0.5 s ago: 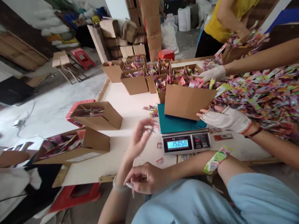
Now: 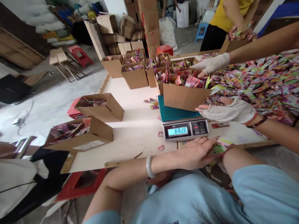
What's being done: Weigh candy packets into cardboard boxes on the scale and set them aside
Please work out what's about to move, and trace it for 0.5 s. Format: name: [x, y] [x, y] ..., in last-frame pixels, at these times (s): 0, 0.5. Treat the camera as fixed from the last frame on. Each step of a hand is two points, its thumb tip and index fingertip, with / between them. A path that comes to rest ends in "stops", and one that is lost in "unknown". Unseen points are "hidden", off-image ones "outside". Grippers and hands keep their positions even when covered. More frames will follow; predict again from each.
green candy packet: [220, 147] [179, 168]
left hand: [216, 162]/[223, 145] [183, 169]/[182, 168]
right hand: [218, 99]/[216, 118] [185, 156]/[175, 153]

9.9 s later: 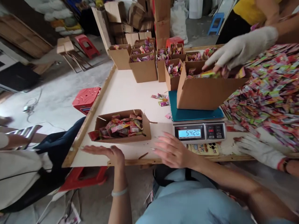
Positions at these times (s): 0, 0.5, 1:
open cardboard candy box: [121, 127] [109, 121] [97, 115]
right hand: [160, 157]/[149, 156] [218, 140]/[217, 134] [247, 115]/[248, 111]

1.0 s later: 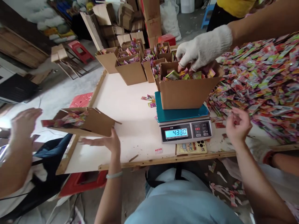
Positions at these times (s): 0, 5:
left hand: [115, 126]/[89, 133] [150, 147]/[144, 139]

